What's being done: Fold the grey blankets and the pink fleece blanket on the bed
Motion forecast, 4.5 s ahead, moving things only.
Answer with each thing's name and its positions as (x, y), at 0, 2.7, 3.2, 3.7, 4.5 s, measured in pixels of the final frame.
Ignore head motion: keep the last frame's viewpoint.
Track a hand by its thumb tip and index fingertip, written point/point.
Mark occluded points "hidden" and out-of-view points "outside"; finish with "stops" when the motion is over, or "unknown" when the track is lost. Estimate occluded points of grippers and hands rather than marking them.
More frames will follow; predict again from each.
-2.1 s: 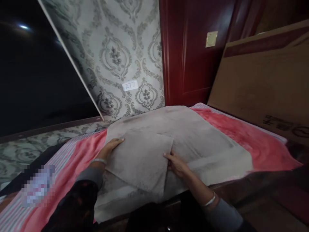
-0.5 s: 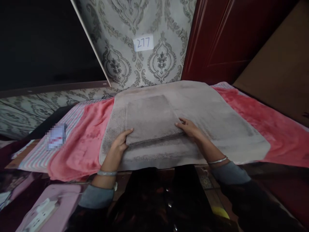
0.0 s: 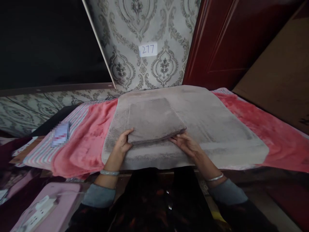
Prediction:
left hand: (136, 129)/(136, 126) (136, 106)/(135, 106) (135, 126)/(135, 123) (130, 134)/(132, 129) (127, 148)/(125, 143)
right hand: (177, 135)/(176, 130) (159, 138)/(159, 135) (161, 138)/(164, 137) (159, 135)/(160, 133) (183, 139)/(180, 126)

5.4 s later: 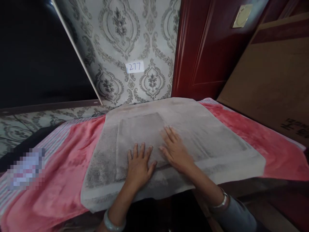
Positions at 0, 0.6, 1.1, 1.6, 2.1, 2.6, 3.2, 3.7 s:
right hand: (163, 149)/(158, 136) (157, 154)/(153, 144) (146, 161)/(140, 150) (148, 160)/(140, 149) (147, 159)/(141, 150) (158, 171)/(150, 156) (161, 166)/(147, 161) (156, 160)/(146, 153)

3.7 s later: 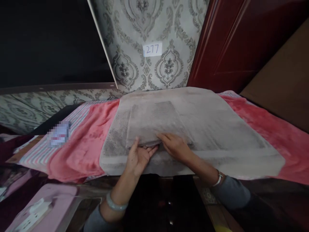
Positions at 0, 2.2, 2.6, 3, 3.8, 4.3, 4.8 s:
small folded grey blanket: (154, 123) (160, 132) (156, 133) stops
left hand: (140, 137)/(147, 136) (131, 117)/(128, 113) (148, 123)/(143, 115) (148, 123)/(144, 116) (137, 118)/(134, 114) (155, 119)/(152, 113) (140, 121)/(137, 116)
right hand: (164, 142)/(155, 135) (198, 130)/(196, 125) (163, 123)/(164, 115) (163, 119)/(164, 114) (164, 116)/(164, 110) stops

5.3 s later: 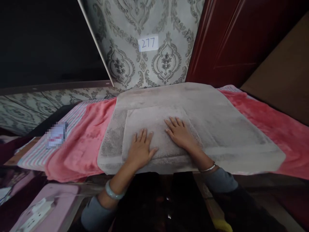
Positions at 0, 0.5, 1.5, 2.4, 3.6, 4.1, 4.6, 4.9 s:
left hand: (156, 148)/(151, 133) (139, 140)/(136, 132) (133, 132)/(129, 124) (140, 114)/(138, 109) (127, 126)/(125, 120) (129, 125)/(130, 126) unknown
right hand: (166, 129)/(165, 121) (180, 116)/(174, 111) (184, 114)/(177, 110) (164, 112)/(164, 107) (174, 111)/(173, 106) (182, 119)/(181, 119) (180, 111)/(180, 111) (187, 114)/(187, 111)

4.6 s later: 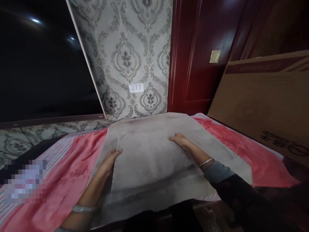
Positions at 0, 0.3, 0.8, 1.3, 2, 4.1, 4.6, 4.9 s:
small folded grey blanket: (147, 157) (151, 157) (149, 158) (149, 158) (152, 157) (196, 172) hidden hidden
right hand: (168, 138)/(168, 138) (174, 139)/(174, 137) (159, 144)/(159, 136) (165, 149)/(164, 141) (192, 169)/(194, 168) (257, 188)/(239, 182) unknown

